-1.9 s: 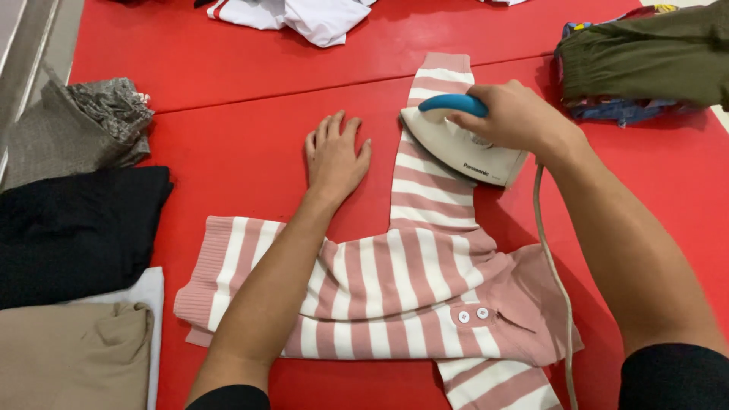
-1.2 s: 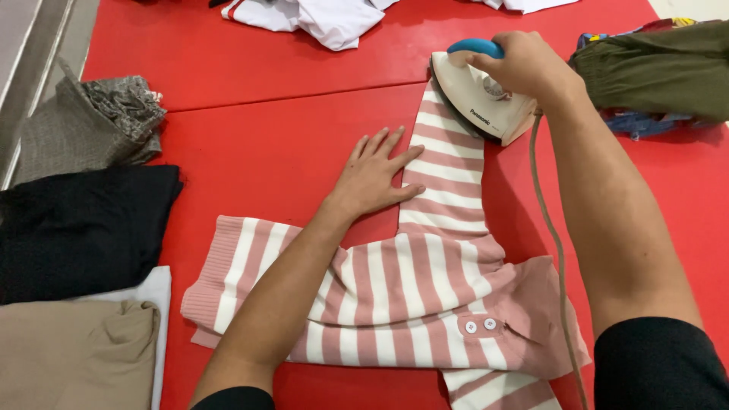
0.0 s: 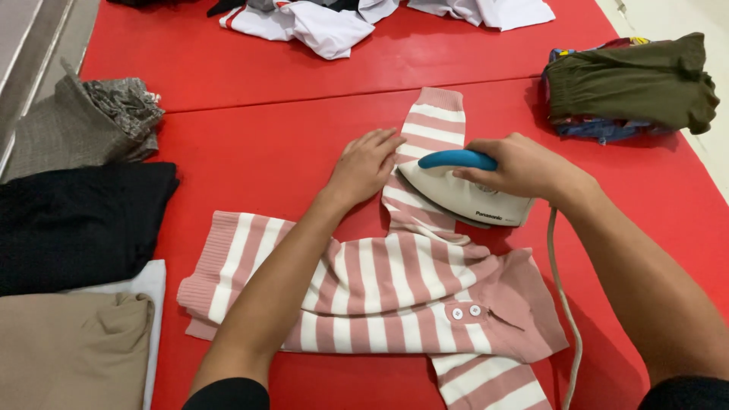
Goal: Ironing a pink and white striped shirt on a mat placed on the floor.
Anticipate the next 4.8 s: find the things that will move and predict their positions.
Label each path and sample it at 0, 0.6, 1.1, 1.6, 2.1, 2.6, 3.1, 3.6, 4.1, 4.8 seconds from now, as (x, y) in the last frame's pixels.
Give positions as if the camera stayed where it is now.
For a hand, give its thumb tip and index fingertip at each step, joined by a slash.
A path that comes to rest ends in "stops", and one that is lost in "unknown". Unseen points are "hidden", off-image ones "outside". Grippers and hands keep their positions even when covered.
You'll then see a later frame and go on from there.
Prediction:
white iron with blue handle: (467, 190) (486, 189) (466, 187) (443, 199) (448, 192) (441, 158) (445, 95) (445, 120) (443, 183) (446, 166)
left hand: (396, 157)/(400, 138) (434, 131)/(442, 108) (416, 104)/(416, 78) (389, 133)/(391, 113) (391, 130)/(394, 112) (369, 105)/(371, 87) (375, 110)/(370, 92) (371, 107)/(370, 93) (391, 118)/(374, 95) (381, 107)/(373, 95)
right hand: (459, 177)/(466, 162) (479, 178)/(488, 165) (462, 184)/(465, 162) (433, 196)/(436, 174) (442, 187)/(442, 163) (434, 148)/(441, 131) (431, 72)/(452, 64) (430, 100)/(441, 94) (435, 175)/(437, 157) (439, 156)/(445, 139)

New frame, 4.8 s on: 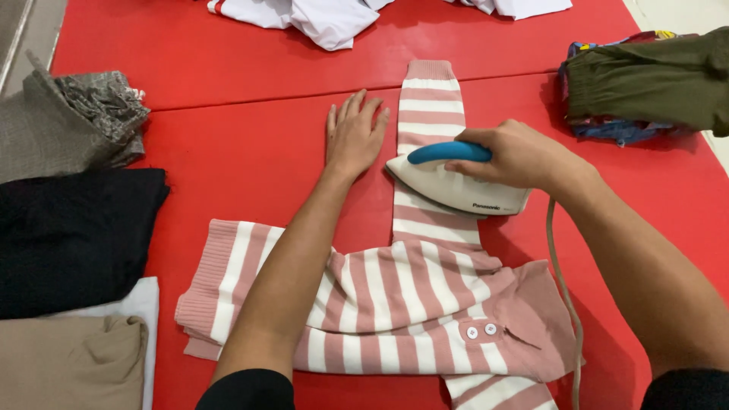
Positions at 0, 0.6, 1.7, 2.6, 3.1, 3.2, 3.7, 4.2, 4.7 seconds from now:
white iron with blue handle: (459, 180) (451, 96) (454, 201) (468, 157) (470, 93) (471, 87) (467, 134) (461, 223) (462, 230)
left hand: (387, 113)/(377, 98) (414, 154)/(379, 97) (412, 133)/(377, 95) (409, 120)/(383, 101) (415, 155)/(382, 98) (414, 155)/(382, 98) (404, 117)/(380, 100) (415, 150)/(381, 99) (435, 167)/(446, 152)
right hand: (453, 170)/(458, 151) (438, 74)/(459, 67) (445, 194)/(445, 174) (460, 144)/(468, 123) (458, 65)/(480, 62) (459, 58)/(479, 59) (452, 113)/(462, 106) (450, 221)/(451, 189) (458, 232)/(458, 197)

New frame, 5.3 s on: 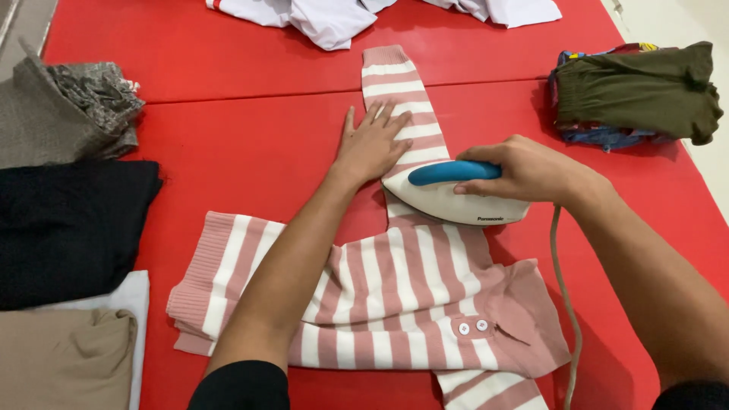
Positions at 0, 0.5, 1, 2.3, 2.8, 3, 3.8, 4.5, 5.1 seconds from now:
white iron with blue handle: (457, 194) (440, 157) (425, 80) (443, 209) (440, 143) (438, 110) (426, 109) (435, 210) (442, 137)
left hand: (410, 142)/(407, 113) (359, 96)/(357, 74) (384, 122)/(352, 78) (380, 129)/(380, 106) (366, 105)/(358, 85) (385, 113)/(358, 86) (364, 105)/(354, 89) (383, 129)/(377, 102) (373, 103)/(358, 82)
right hand: (459, 195)/(458, 167) (435, 149)/(441, 125) (408, 52)/(431, 47) (440, 208)/(437, 183) (431, 126)/(447, 113) (428, 87)/(449, 82) (411, 84)/(432, 84) (434, 207)/(433, 181) (434, 118)/(451, 110)

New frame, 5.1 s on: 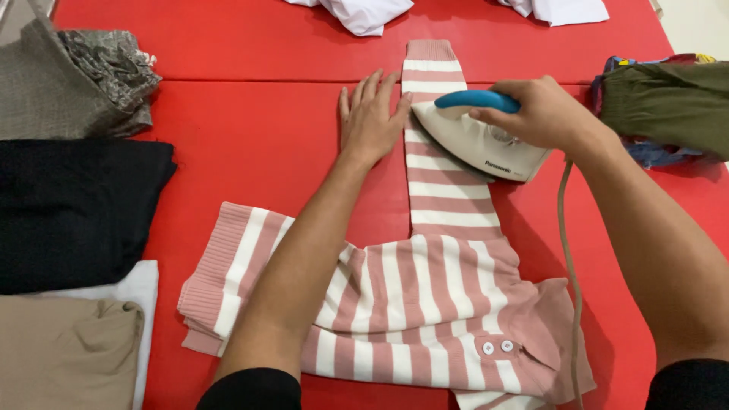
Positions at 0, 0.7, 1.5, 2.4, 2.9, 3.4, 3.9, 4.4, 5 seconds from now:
white iron with blue handle: (480, 137) (467, 74) (476, 210) (462, 96) (461, 71) (572, 139) outside outside outside
left hand: (407, 96)/(392, 72) (420, 116)/(390, 74) (412, 94)/(407, 95) (406, 94)/(402, 78) (409, 95)/(407, 92) (412, 97)/(398, 77) (564, 122)/(544, 72) outside outside
right hand: (474, 117)/(490, 109) (455, 40)/(481, 50) (471, 206)/(469, 180) (452, 71)/(472, 68) (450, 40)/(471, 43) (582, 115)/(589, 123) outside outside outside

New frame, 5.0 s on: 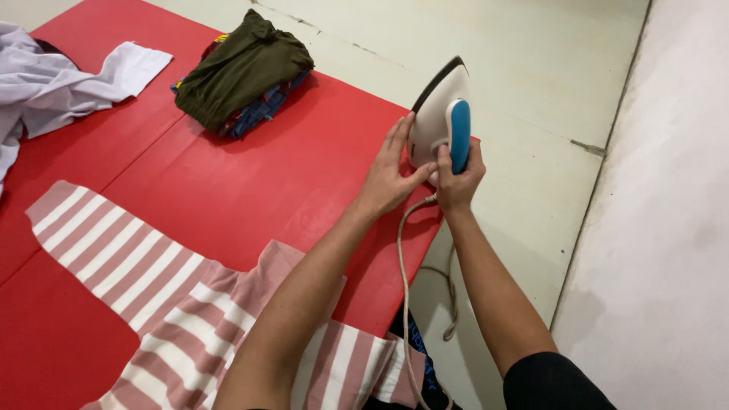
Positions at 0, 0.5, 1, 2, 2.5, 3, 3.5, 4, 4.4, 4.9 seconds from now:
white iron with blue handle: (441, 123) (456, 121) (429, 186) stops
pink and white striped shirt: (188, 364) (188, 364) (181, 362) (140, 345) (110, 289) (85, 303) (88, 291) (55, 262) (46, 249) (30, 258)
left hand: (434, 167)/(408, 110) (372, 175)/(354, 136) (174, 312)/(132, 279) (52, 310)/(4, 320) outside (83, 321)/(33, 301) (80, 333)/(35, 319) (25, 293)/outside (7, 277)/outside (128, 265)/(101, 241)
right hand: (444, 147)/(450, 148) (435, 156)/(463, 138) (204, 309)/(185, 280) (109, 213)/(106, 210) (74, 168)/(68, 163) (163, 276)/(146, 252) (171, 252)/(172, 246) (98, 205)/(100, 199) (81, 189)/(81, 184) (133, 223)/(126, 214)

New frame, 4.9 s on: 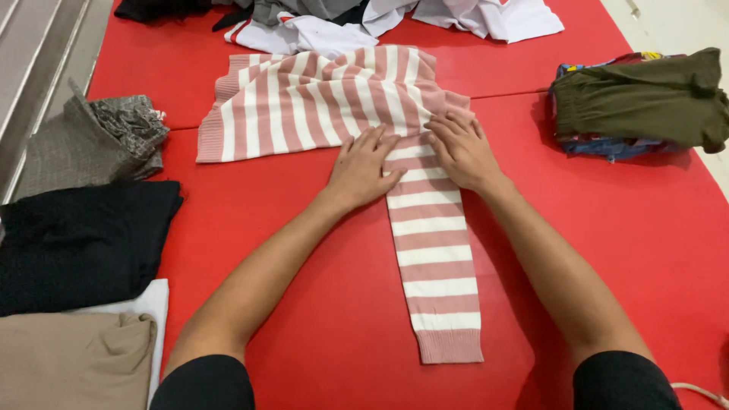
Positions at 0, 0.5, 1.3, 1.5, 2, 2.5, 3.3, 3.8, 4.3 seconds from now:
white iron with blue handle: outside outside outside outside outside outside (459, 214) (444, 188) (445, 193)
pink and white striped shirt: (342, 105) (342, 107) (358, 98) stops
left hand: (402, 173)/(397, 134) (417, 178)/(418, 141) (553, 221)/(557, 172) (646, 264)/(667, 214) outside (709, 292)/outside (383, 155)/(379, 128) (380, 167)/(377, 141) (378, 166)/(377, 139)
right hand: (432, 141)/(428, 125) (432, 161)/(429, 130) (564, 219)/(594, 184) (669, 267)/(718, 245) outside outside (455, 207)/(473, 201) (435, 171)/(459, 161) (430, 177)/(456, 172)

